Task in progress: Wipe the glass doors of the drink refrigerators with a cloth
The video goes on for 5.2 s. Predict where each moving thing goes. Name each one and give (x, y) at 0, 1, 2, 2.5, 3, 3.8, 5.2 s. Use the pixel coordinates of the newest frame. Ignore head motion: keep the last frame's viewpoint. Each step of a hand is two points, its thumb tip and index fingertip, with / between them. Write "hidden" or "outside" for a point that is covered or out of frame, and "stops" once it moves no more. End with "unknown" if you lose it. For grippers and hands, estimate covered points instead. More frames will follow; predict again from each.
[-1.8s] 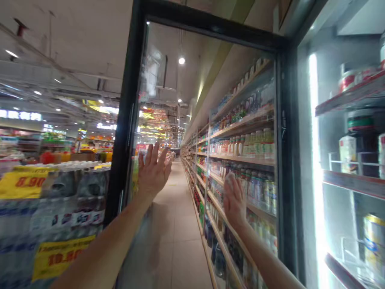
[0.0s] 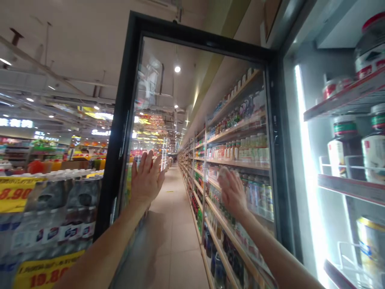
small white cloth: (224, 175) (211, 162) (201, 159) (205, 157) (200, 146) (170, 165) (189, 191)
left hand: (163, 170)/(161, 155) (162, 170)/(161, 155) (161, 170)/(160, 155) (216, 166)/(215, 153) (209, 156)/(207, 144) (176, 177)/(178, 165) (192, 204)/(198, 190)
right hand: (224, 189)/(218, 178) (214, 174)/(206, 165) (201, 170)/(198, 155) (229, 159)/(231, 146) (229, 160)/(230, 147) (226, 160)/(229, 148) (225, 160)/(228, 147)

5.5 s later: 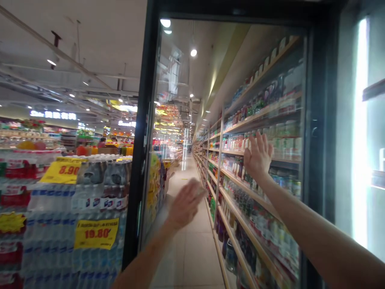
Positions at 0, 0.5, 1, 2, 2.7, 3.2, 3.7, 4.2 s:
small white cloth: (198, 190) (207, 171) (217, 146) (230, 125) (175, 109) (204, 116) (220, 126) (212, 133)
left hand: (196, 202)/(206, 191) (208, 183)/(214, 171) (216, 156)/(223, 147) (234, 139)/(239, 130) (185, 114)/(182, 104) (210, 125)/(211, 115) (223, 138)/(228, 130) (216, 145)/(220, 136)

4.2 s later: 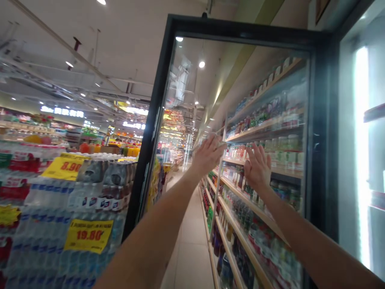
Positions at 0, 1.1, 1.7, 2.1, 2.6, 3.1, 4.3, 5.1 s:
small white cloth: (217, 142) (194, 157) (183, 167) (215, 207) (207, 208) (210, 187) (175, 153) (184, 159)
left hand: (220, 153)/(224, 145) (198, 170)/(204, 161) (186, 176)/(190, 165) (212, 224)/(221, 213) (204, 223)/(214, 214) (207, 200)/(217, 192) (182, 161)/(182, 149) (189, 168)/(192, 157)
right hand: (247, 160)/(247, 147) (247, 161)/(247, 148) (227, 173)/(227, 158) (227, 173)/(227, 159) (227, 173)/(227, 158) (229, 174)/(227, 159) stops

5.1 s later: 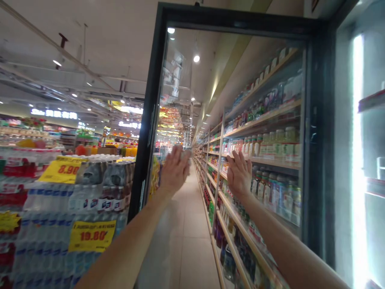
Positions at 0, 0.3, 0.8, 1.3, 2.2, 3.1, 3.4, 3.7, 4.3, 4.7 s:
small white cloth: (183, 156) (205, 166) (214, 163) (211, 171) (286, 176) (227, 175) (230, 173) (300, 183) (246, 189) (252, 211)
left hand: (188, 165)/(191, 154) (205, 175)/(211, 166) (214, 174)/(220, 164) (209, 181)/(216, 170) (191, 175)/(189, 159) (193, 176)/(189, 158) (194, 176)/(188, 158) (194, 174)/(187, 157) (190, 175)/(187, 159) (191, 207)/(189, 192)
right hand: (230, 168)/(226, 156) (229, 168)/(226, 156) (229, 168)/(226, 156) (230, 168)/(227, 155) (278, 179)/(281, 166) (232, 192)/(226, 178) (232, 190)/(230, 174) (287, 189)/(293, 177) (241, 203)/(242, 187) (248, 225)/(246, 209)

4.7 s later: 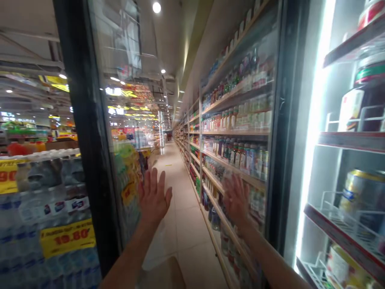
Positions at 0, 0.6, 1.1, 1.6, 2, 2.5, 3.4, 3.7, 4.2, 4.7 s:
small white cloth: (229, 180) (260, 175) (257, 122) (265, 111) (222, 109) (222, 101) (169, 110) (192, 73) (213, 89) (255, 104)
left hand: (170, 189)/(165, 175) (168, 187)/(164, 173) (166, 187)/(163, 173) (162, 163)/(157, 145) (159, 129)/(150, 109) (159, 129)/(149, 110) (157, 130)/(150, 112) stops
right hand: (227, 192)/(224, 179) (251, 182)/(258, 169) (249, 131)/(251, 118) (257, 117)/(261, 103) (224, 122)/(217, 109) (223, 116)/(217, 102) (185, 122)/(171, 112) (196, 95)/(188, 78) (212, 108)/(208, 92) (246, 116)/(249, 103)

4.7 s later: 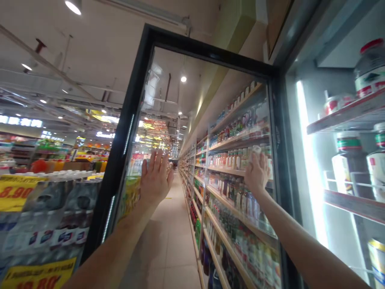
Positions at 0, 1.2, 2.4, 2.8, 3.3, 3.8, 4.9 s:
small white cloth: (256, 154) (198, 173) (249, 163) (222, 170) (229, 174) (218, 177) (187, 131)
left hand: (170, 170)/(168, 154) (171, 170)/(167, 154) (171, 170)/(168, 155) (171, 170)/(167, 155) (171, 170)/(168, 154) (172, 171)/(169, 153) (195, 145)/(193, 131)
right hand: (248, 164)/(250, 152) (201, 190)/(196, 175) (242, 177)/(243, 164) (223, 188)/(220, 174) (229, 191)/(225, 178) (221, 193)/(215, 180) (236, 176)/(241, 162)

